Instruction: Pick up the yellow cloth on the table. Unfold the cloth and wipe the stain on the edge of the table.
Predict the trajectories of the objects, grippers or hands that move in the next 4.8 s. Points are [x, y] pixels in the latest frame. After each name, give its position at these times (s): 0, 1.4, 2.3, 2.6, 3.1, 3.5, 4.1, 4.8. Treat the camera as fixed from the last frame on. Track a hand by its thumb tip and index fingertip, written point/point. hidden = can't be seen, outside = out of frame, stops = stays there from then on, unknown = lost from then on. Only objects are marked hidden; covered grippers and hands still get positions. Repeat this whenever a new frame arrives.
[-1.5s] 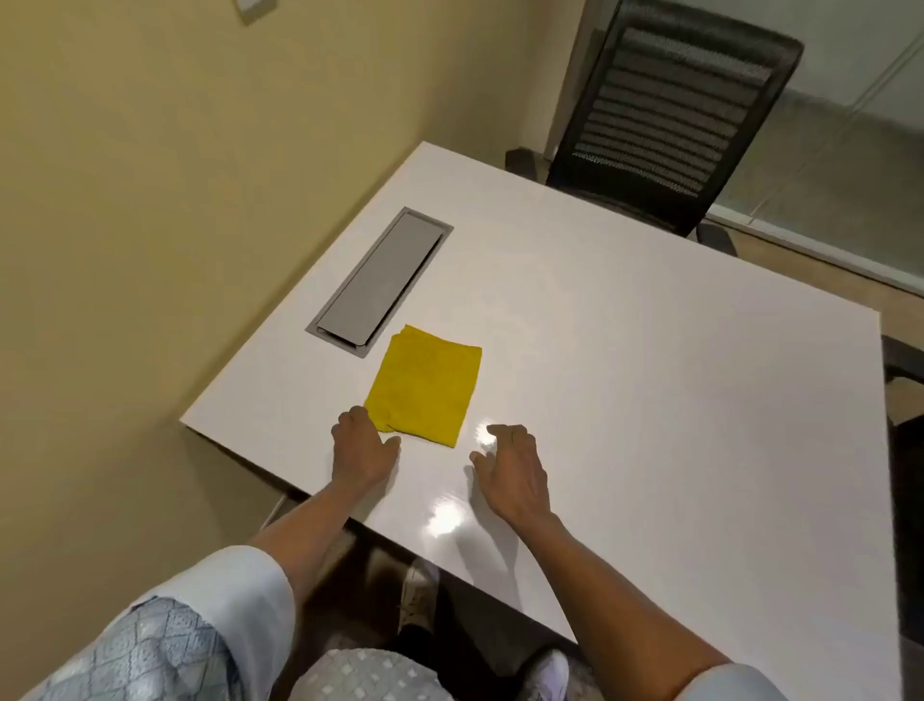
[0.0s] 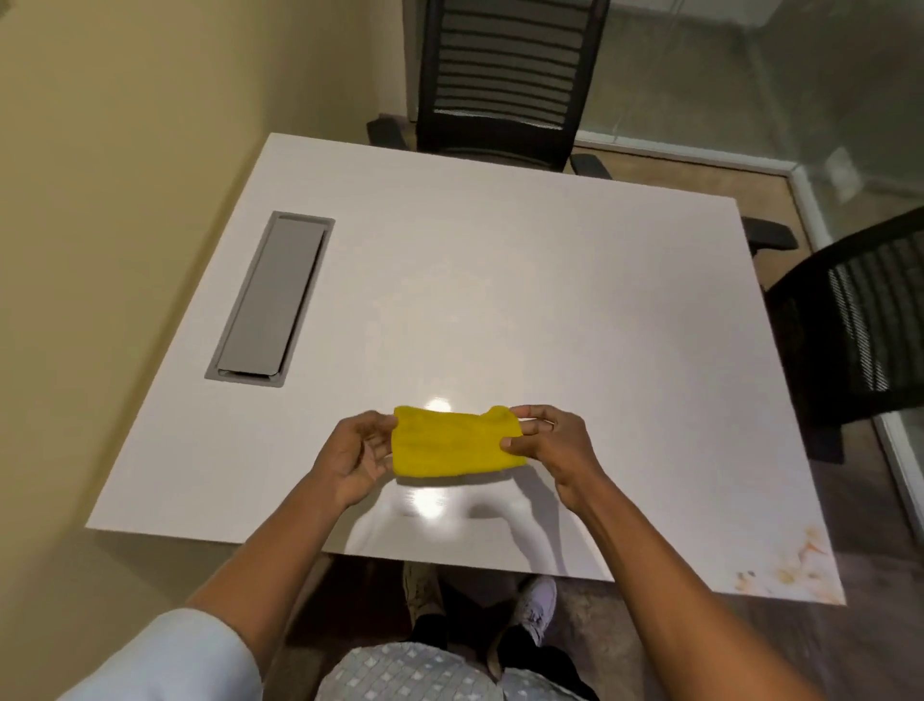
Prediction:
yellow cloth: [456, 442] [802, 499] [819, 523] [710, 555] [708, 555] [711, 555] [719, 563] [716, 569]
left hand: [399, 430]/[408, 425] [764, 446]/[753, 465] [727, 475]/[754, 474] [636, 510]/[654, 492] [643, 580]/[635, 496] [648, 584]/[628, 502] [653, 595]/[628, 501] [689, 611]/[633, 502]
right hand: [502, 451]/[509, 420] [869, 473]/[879, 470] [858, 579]/[861, 568] [652, 598]/[663, 598] [659, 549]/[685, 515] [663, 550]/[693, 517] [671, 559]/[704, 527] [676, 573]/[697, 534]

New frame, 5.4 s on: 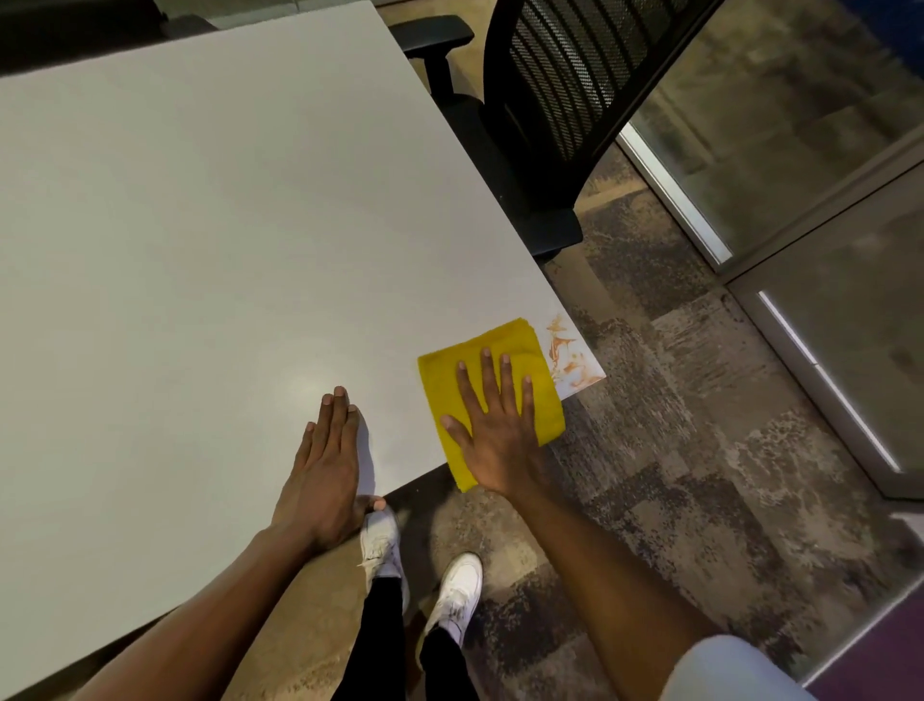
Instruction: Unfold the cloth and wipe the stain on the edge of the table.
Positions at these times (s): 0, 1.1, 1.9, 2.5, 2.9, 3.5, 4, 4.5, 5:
yellow cloth: [491, 399] [494, 411] [536, 390] [547, 389] [565, 379] [568, 379] [585, 369] stops
left hand: [411, 491]/[346, 403] [436, 498]/[404, 413] [422, 533]/[398, 428] [443, 509]/[421, 409] [458, 496]/[438, 367] [456, 487]/[435, 363] [456, 486]/[436, 362] [459, 481]/[435, 358] [458, 488]/[436, 368]
right hand: [449, 415]/[469, 367] [462, 448]/[479, 394] [489, 382]/[538, 353] [504, 377]/[564, 371] [531, 363]/[595, 367] [546, 366]/[606, 385] [568, 358]/[623, 363] [588, 353]/[611, 351] [606, 346]/[582, 363]

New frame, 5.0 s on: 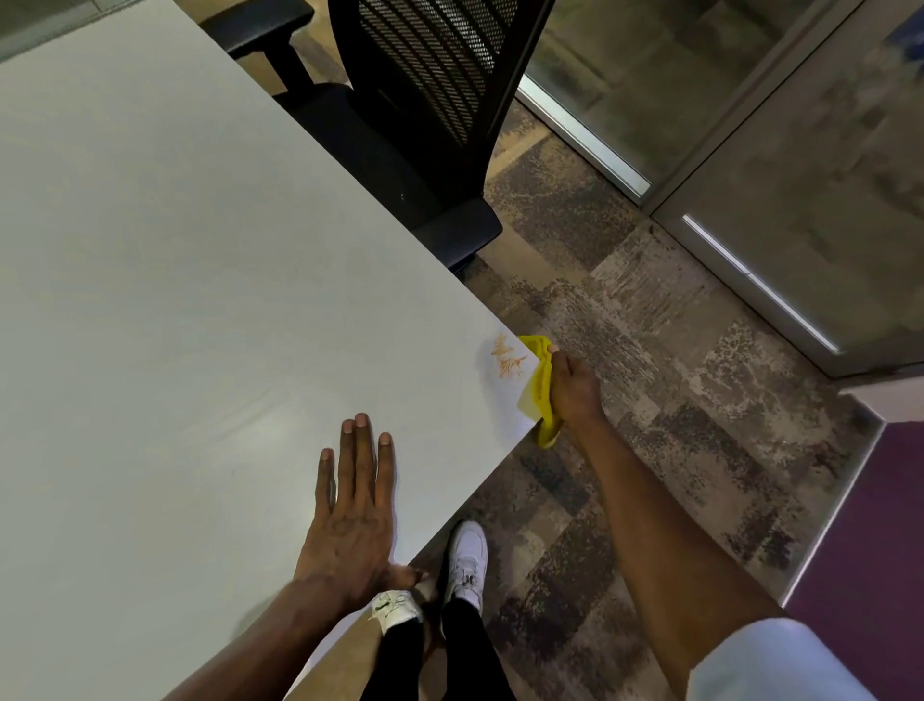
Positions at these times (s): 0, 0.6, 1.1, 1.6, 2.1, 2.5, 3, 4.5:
left hand: [443, 578]/[379, 443] [443, 580]/[380, 446] [441, 581]/[377, 448] [440, 583]/[378, 448] [442, 580]/[378, 447] [441, 578]/[378, 444] [465, 549]/[371, 447] [481, 536]/[429, 408]
right hand: [558, 351]/[537, 374] [546, 360]/[536, 355] [538, 377]/[533, 365] [542, 376]/[553, 350] [549, 379]/[544, 360] [559, 394]/[551, 376] [537, 366]/[523, 355] [553, 389]/[566, 374]

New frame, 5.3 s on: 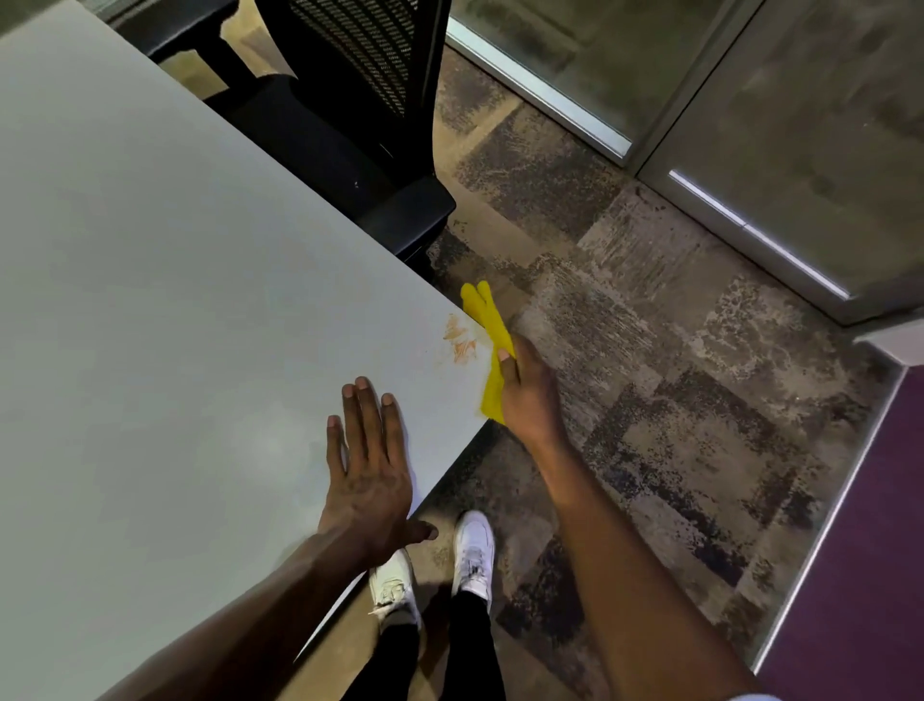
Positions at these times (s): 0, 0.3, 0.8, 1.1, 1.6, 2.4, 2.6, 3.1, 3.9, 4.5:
yellow cloth: [495, 354] [494, 355] [485, 352] [466, 336] [477, 346] [439, 380] [464, 357] [453, 379] [479, 349] [471, 344]
left hand: [442, 532]/[380, 401] [449, 526]/[380, 402] [445, 518]/[376, 399] [430, 476]/[374, 393] [464, 516]/[377, 402] [413, 497]/[297, 407] stops
right hand: [502, 353]/[501, 336] [490, 349]/[499, 314] [471, 360]/[471, 311] [436, 358]/[434, 306] [442, 377]/[431, 328] [401, 428]/[387, 378] [420, 395]/[414, 343] [413, 434]/[405, 378] [475, 330]/[474, 308] [458, 322]/[467, 303]

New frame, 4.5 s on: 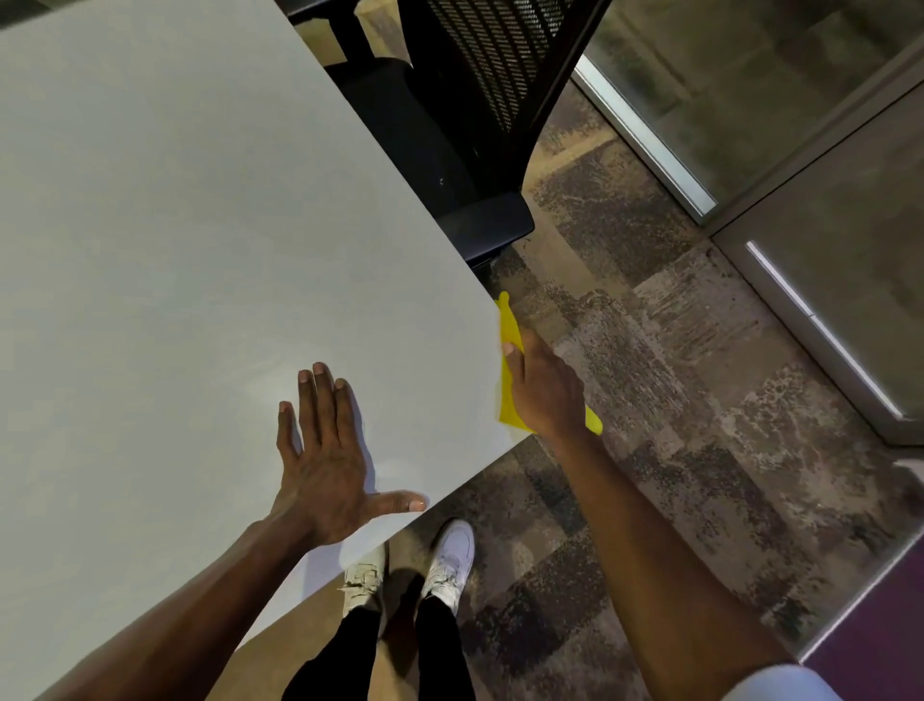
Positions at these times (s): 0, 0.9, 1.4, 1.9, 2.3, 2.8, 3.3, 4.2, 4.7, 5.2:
yellow cloth: [517, 369] [523, 396] [439, 441] [551, 383] [455, 484] [537, 386] [495, 338] [535, 381] [556, 416] [563, 398]
left hand: [427, 499]/[343, 386] [424, 524]/[344, 391] [396, 547]/[340, 388] [407, 551]/[360, 394] [426, 525]/[373, 387] [426, 561]/[375, 388] [430, 555]/[380, 391] [433, 563]/[378, 390] [432, 561]/[378, 386] [477, 532]/[476, 372]
right hand: [511, 345]/[522, 328] [469, 396]/[500, 346] [375, 469]/[407, 411] [533, 375]/[596, 385] [436, 478]/[479, 465] [538, 383]/[555, 370] [458, 322]/[490, 280] [493, 366]/[513, 324] [555, 420]/[555, 402] [568, 399]/[555, 389]

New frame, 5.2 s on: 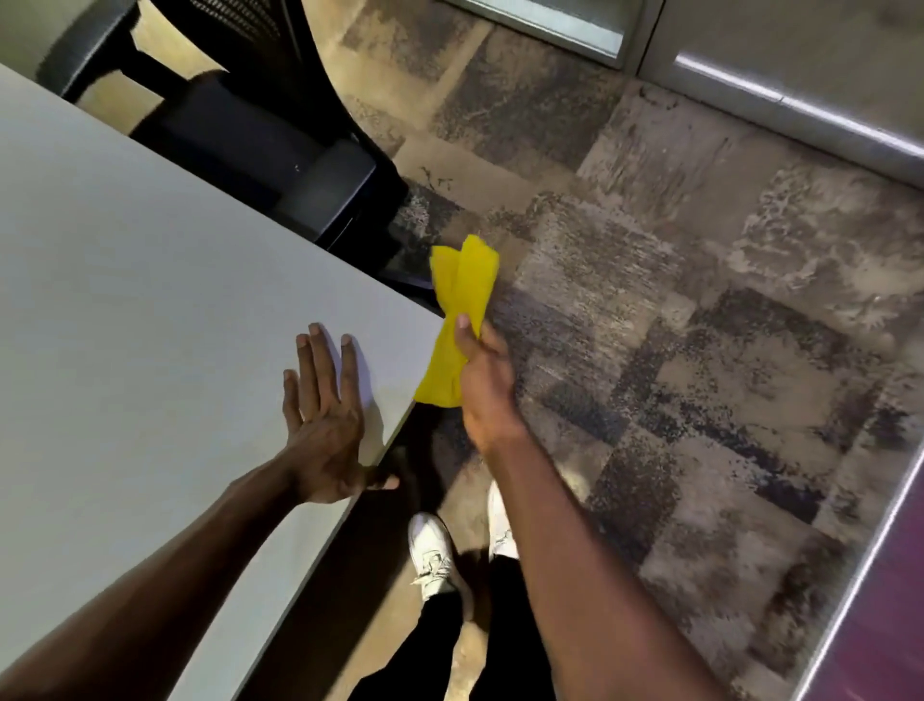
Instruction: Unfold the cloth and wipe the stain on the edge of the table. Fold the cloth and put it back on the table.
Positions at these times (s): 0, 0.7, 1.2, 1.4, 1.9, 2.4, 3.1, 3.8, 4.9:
yellow cloth: [459, 321] [468, 352] [482, 351] [481, 354] [461, 312] [440, 299] [433, 409] [268, 481] outside
left hand: [409, 493]/[342, 339] [416, 475]/[333, 338] [414, 480]/[333, 337] [412, 484]/[335, 337] [393, 478]/[334, 337] [374, 474]/[331, 337] [402, 478]/[330, 338] [173, 485]/[266, 468] outside
right hand: [459, 321]/[453, 315] [462, 358]/[452, 351] [489, 351]/[471, 343] [496, 360]/[473, 345] [469, 312]/[452, 317] [443, 298]/[426, 300] [429, 415]/[417, 401] [202, 498]/[237, 416] outside

